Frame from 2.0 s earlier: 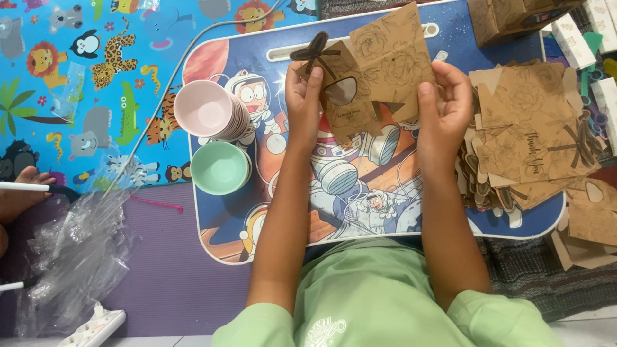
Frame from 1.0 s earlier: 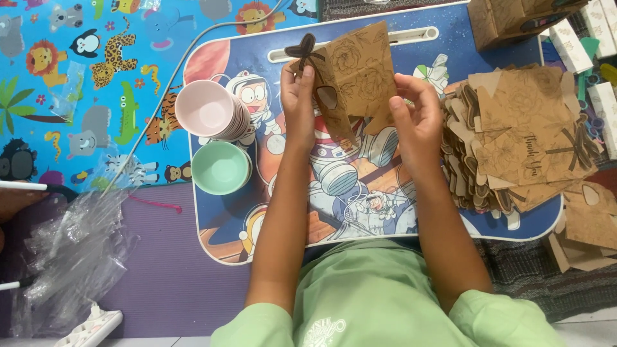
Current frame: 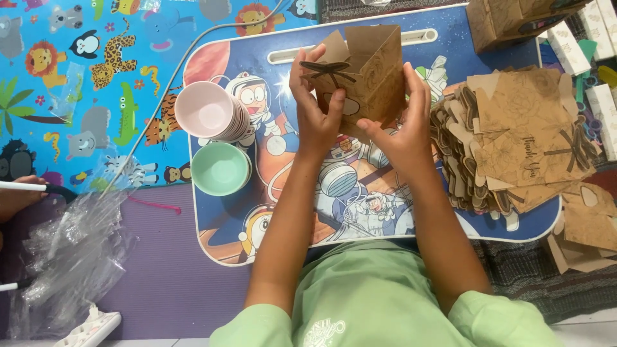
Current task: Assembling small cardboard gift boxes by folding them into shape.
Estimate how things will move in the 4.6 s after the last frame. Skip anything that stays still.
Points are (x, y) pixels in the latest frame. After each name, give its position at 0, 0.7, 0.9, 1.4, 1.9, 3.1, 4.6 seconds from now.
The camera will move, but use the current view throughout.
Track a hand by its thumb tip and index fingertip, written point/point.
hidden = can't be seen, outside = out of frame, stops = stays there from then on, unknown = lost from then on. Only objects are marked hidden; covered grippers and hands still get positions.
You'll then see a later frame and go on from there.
brown cardboard gift box with bow and window: (360, 82) (365, 82) (371, 79) (371, 78) (371, 78) (374, 80) (350, 64)
left hand: (339, 89)/(302, 53) (331, 92)/(288, 48) (333, 91)/(307, 46) (337, 93)/(324, 47) (336, 91)/(325, 48) (340, 92)/(331, 49) (312, 77)/(316, 50)
right hand: (361, 119)/(408, 66) (385, 106)/(415, 65) (395, 101)/(418, 63) (391, 107)/(417, 62) (391, 107)/(416, 61) (395, 103)/(419, 61) (373, 124)/(408, 65)

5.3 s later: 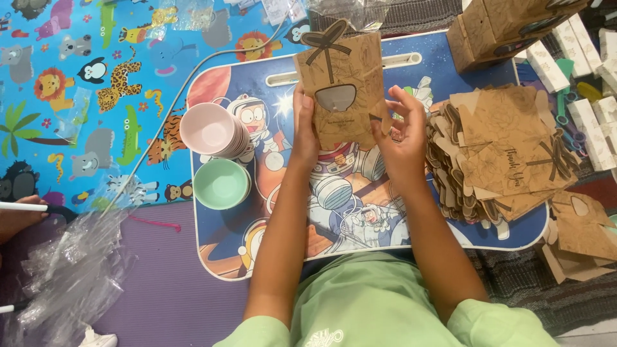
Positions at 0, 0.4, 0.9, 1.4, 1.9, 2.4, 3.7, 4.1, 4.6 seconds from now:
brown cardboard gift box with bow and window: (342, 89) (358, 96) (368, 100) (372, 103) stops
left hand: (308, 98)/(312, 72) (331, 108)/(330, 77) (336, 111)/(336, 76) (344, 117)/(340, 77) (347, 119)/(343, 80) (347, 118)/(344, 79) (349, 118)/(345, 78) (341, 116)/(342, 78) (344, 114)/(343, 78)
right hand: (374, 124)/(397, 90) (391, 111)/(408, 98) (395, 108)/(418, 96) (398, 107)/(412, 101) stops

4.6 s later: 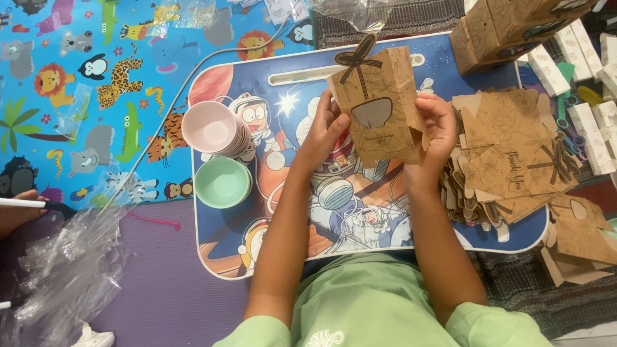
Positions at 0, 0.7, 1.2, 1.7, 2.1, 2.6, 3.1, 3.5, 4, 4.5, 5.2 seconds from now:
brown cardboard gift box with bow and window: (377, 104) (378, 104) (378, 104) (379, 114) (383, 118) (394, 113) (391, 113) (387, 114) (385, 110) (362, 97) (359, 95)
left hand: (349, 114)/(347, 78) (351, 113)/(346, 78) (349, 114)/(347, 78) (348, 112)/(332, 72) (330, 109)/(299, 66) (400, 178)/(376, 102) (368, 118)/(379, 99) (371, 116)/(385, 102) (369, 121)/(375, 101) (353, 113)/(326, 81) (371, 125)/(316, 82)
right hand: (406, 107)/(421, 103) (405, 107)/(420, 102) (405, 108)/(420, 103) (401, 116)/(421, 104) (404, 120)/(424, 103) (411, 114)/(433, 99) (404, 105)/(425, 101) (402, 104)/(416, 102) (398, 109)/(426, 92) (414, 116)/(434, 80) (338, 159)/(403, 89)

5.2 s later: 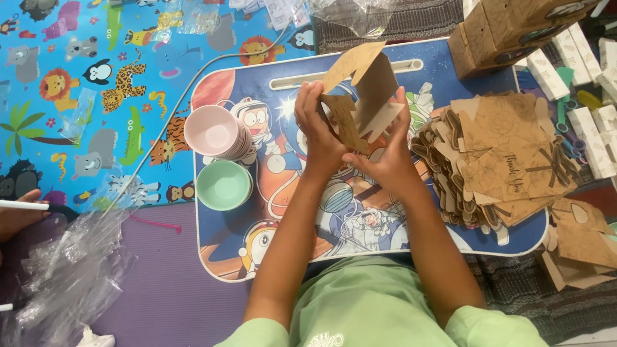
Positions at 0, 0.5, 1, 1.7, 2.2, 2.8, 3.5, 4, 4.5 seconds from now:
brown cardboard gift box with bow and window: (361, 98) (367, 103) (372, 98) (381, 97) (372, 103) (359, 111) (362, 113) stops
left hand: (372, 128)/(318, 86) (360, 157)/(329, 90) (373, 151)/(327, 87) (384, 137)/(337, 88) (354, 136)/(331, 79) (322, 125)/(326, 79) (332, 123)/(328, 81) (342, 120)/(329, 78) (343, 120)/(328, 81)
right hand: (340, 161)/(404, 93) (343, 154)/(405, 93) (350, 148)/(418, 92) (373, 138)/(439, 90) (377, 146)/(433, 90) (368, 153)/(416, 92) (370, 151)/(408, 92) stops

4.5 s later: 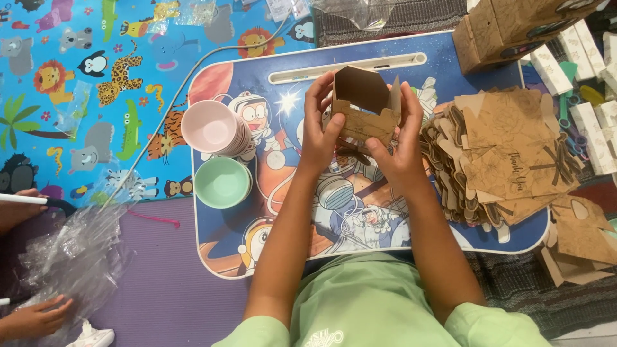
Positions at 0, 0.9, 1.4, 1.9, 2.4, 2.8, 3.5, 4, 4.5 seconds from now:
right hand: (370, 143)/(406, 87) (363, 136)/(391, 89) (375, 125)/(395, 88) stops

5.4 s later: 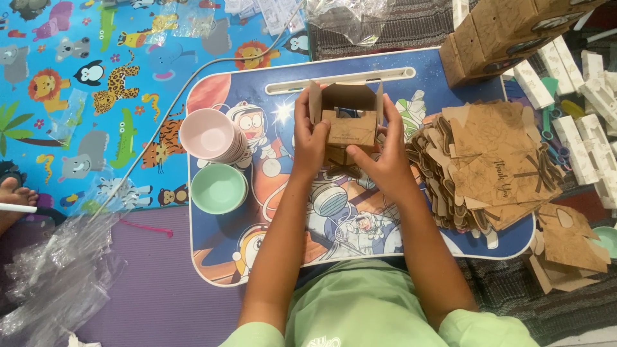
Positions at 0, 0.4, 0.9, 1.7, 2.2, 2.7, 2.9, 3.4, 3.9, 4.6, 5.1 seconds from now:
brown cardboard gift box with bow and window: (348, 124) (341, 124) (345, 124) (344, 123) (340, 123) (342, 116) (349, 109) (358, 98) (359, 94) (351, 94) (350, 94)
left hand: (328, 122)/(317, 84) (321, 121)/(308, 86) (321, 118)/(310, 82) (318, 118)/(306, 82) (315, 118)/(304, 85) (313, 111)/(298, 86) (325, 113)/(300, 82) (356, 132)/(350, 99) (372, 141)/(355, 101) (366, 129)/(338, 90) (365, 128)/(337, 91)
right hand: (347, 152)/(384, 101) (342, 158)/(385, 98) (343, 161)/(388, 101) (346, 160)/(384, 102) (344, 163)/(380, 102) (347, 154)/(385, 100) (353, 150)/(392, 100) (358, 135)/(399, 91) (352, 136)/(400, 89) (354, 139)/(398, 94) (357, 138)/(396, 94)

